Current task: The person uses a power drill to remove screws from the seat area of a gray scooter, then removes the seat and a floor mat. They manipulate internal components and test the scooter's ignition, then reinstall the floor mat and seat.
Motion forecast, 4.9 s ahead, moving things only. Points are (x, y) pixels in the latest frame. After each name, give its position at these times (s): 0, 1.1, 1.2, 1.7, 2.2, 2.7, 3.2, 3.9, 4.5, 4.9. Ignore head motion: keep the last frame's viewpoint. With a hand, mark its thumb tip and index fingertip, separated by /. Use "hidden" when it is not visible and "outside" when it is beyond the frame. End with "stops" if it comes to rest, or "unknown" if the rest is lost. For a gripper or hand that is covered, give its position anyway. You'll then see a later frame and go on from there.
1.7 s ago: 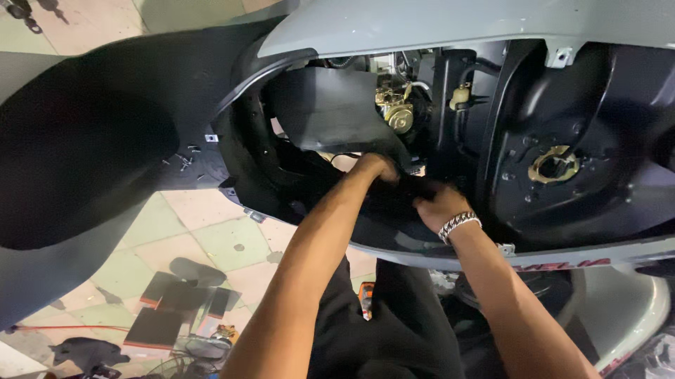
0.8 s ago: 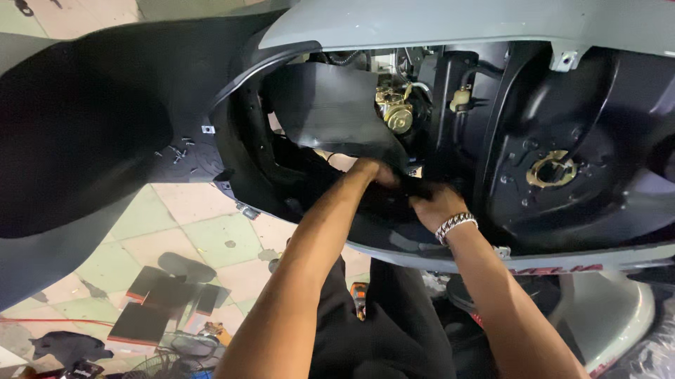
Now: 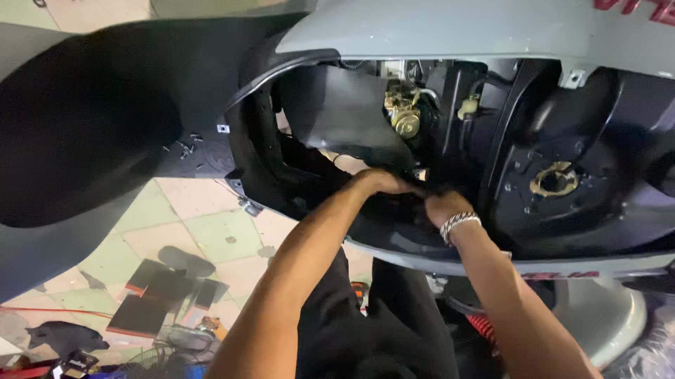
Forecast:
dark gray rubber cover mat: (340, 114) (343, 123) (342, 120) (332, 128) (342, 137) (338, 129) (351, 166) (206, 340) stops
left hand: (421, 197)/(410, 181) (425, 189)/(417, 192) (424, 183)/(414, 183) (417, 194)/(415, 179) (420, 192)/(411, 172) (398, 192)/(389, 191) (335, 206)/(350, 199) (239, 375)/(234, 373) (334, 320)/(330, 306) outside
right hand: (431, 199)/(428, 198) (420, 219)/(429, 205) (416, 226)/(430, 209) (396, 170)/(405, 169) (397, 176)/(399, 162) (379, 149)/(389, 147) (408, 354)/(436, 324) outside unknown

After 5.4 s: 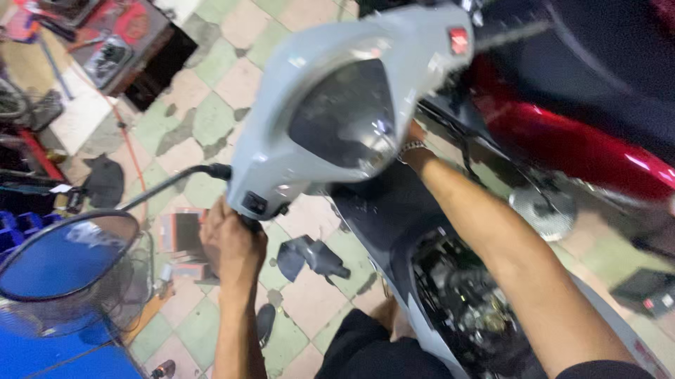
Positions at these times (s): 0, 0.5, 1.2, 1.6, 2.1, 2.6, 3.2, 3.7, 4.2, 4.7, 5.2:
gray scooter handlebar with dashboard: (343, 114) (356, 100) (360, 108) (355, 112) (353, 111) (355, 115) (356, 117) (354, 118) (355, 115) stops
left hand: (249, 223)/(229, 190) (248, 188)/(226, 158) (247, 180)/(223, 160) (246, 178)/(224, 162) (248, 182)/(225, 162) (249, 185)/(225, 167) (248, 184)/(225, 166) (246, 183)/(224, 165) (247, 183)/(224, 164) stops
right hand: (380, 119)/(385, 104) (417, 147)/(426, 120) (477, 126)/(500, 80) (462, 131)/(479, 85) (460, 130)/(478, 85) (458, 134)/(473, 89) (457, 139)/(474, 94) (456, 130)/(477, 86) (458, 127)/(484, 83) (458, 127)/(479, 80) (462, 123)/(489, 72)

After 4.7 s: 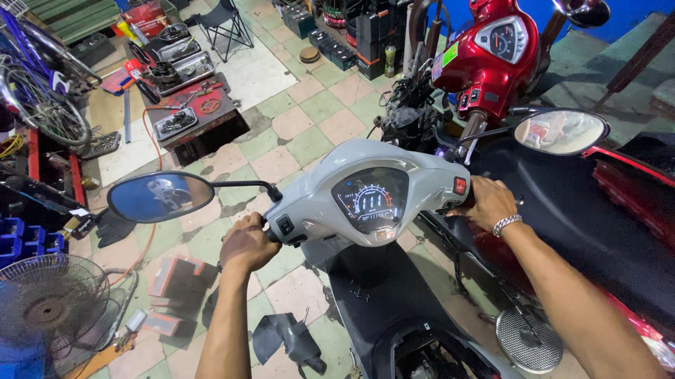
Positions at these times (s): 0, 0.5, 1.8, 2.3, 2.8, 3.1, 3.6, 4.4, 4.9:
gray scooter handlebar with dashboard: (370, 196) (371, 194) (439, 125) (439, 125) hidden hidden hidden hidden hidden
left hand: (278, 242)/(260, 224) (278, 240)/(259, 222) outside outside outside outside outside outside outside
right hand: (448, 214)/(463, 181) (452, 211)/(470, 177) (438, 364)/(446, 355) outside outside outside outside outside outside

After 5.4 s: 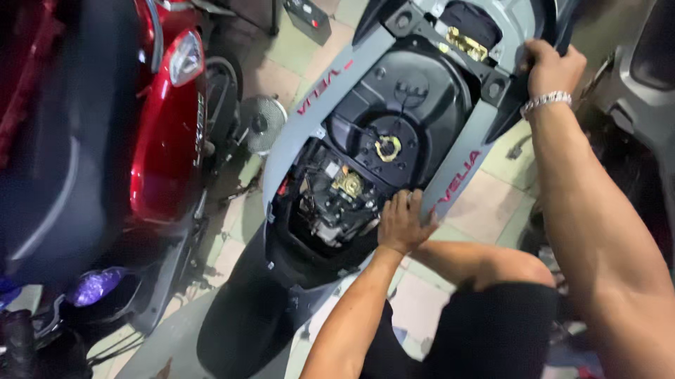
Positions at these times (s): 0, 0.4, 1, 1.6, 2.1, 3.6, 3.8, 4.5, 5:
left hand: (434, 213)/(418, 191) (433, 210)/(418, 191) (427, 205)/(411, 181) (147, 280)/(136, 285) (96, 321)/(75, 330) (94, 293)/(82, 312) (93, 298)/(66, 319) (63, 305)/(36, 325) (102, 298)/(73, 319)
right hand: (533, 43)/(531, 52) (533, 42)/(531, 50) (531, 27)/(529, 36) (434, 34)/(434, 44) (506, 13)/(502, 26) outside/(519, 5) outside outside/(537, 15) outside

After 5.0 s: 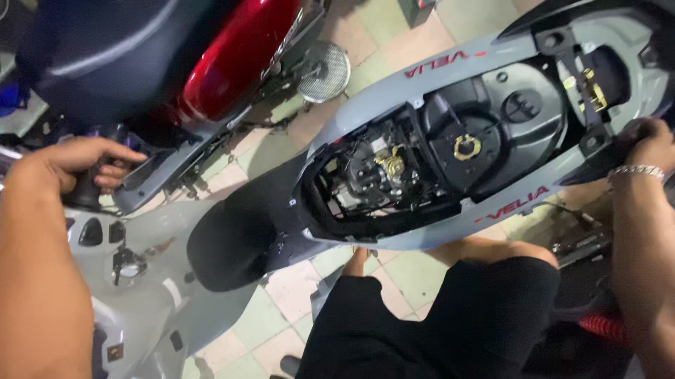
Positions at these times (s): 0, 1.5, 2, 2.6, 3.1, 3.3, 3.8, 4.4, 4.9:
gray scooter handlebar with dashboard: (93, 337) (42, 322) (84, 327) outside outside outside (95, 326) (100, 315) (116, 305)
left hand: (142, 157)/(109, 161) (138, 164)/(122, 178) (162, 148)/(140, 154) (338, 256)/(333, 250) outside outside outside outside outside
right hand: (651, 108)/(645, 119) (660, 100)/(657, 116) outside (391, 214)/(386, 193) (205, 284)/(183, 273) (140, 260)/(79, 233) (162, 227)/(145, 204) (142, 233)/(111, 211) (148, 221)/(113, 203)

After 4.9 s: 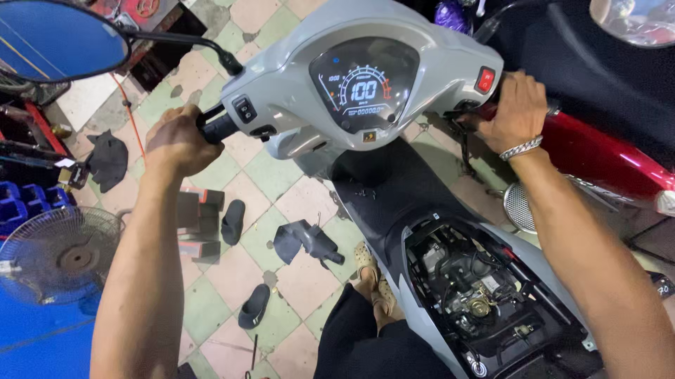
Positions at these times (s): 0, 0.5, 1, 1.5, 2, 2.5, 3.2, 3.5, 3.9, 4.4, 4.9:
gray scooter handlebar with dashboard: (364, 82) (369, 74) (373, 74) (384, 87) hidden hidden hidden hidden hidden hidden hidden
bunch of small metal screws: (366, 194) (366, 194) (366, 194) (366, 194) (366, 194) (366, 194) (395, 183) (395, 184) (397, 184) (395, 185) (396, 197)
left hand: (218, 145)/(201, 122) (217, 135)/(199, 107) (220, 121)/(200, 86) (331, 255)/(334, 243) (356, 205)/(354, 193) (380, 187)/(384, 178) (394, 187)/(402, 179) (394, 187)/(403, 180) (397, 187)/(403, 181) (396, 191)/(401, 184) (397, 206)/(407, 201)
right hand: (468, 116)/(505, 86) (464, 117)/(495, 82) (414, 257)/(428, 241) (388, 285)/(395, 278) (370, 231)/(378, 225) (392, 192)/(408, 175) (390, 195)/(402, 184) (396, 196)/(408, 187) (396, 201)/(406, 190) (400, 194)/(406, 188) (403, 198)/(395, 193)

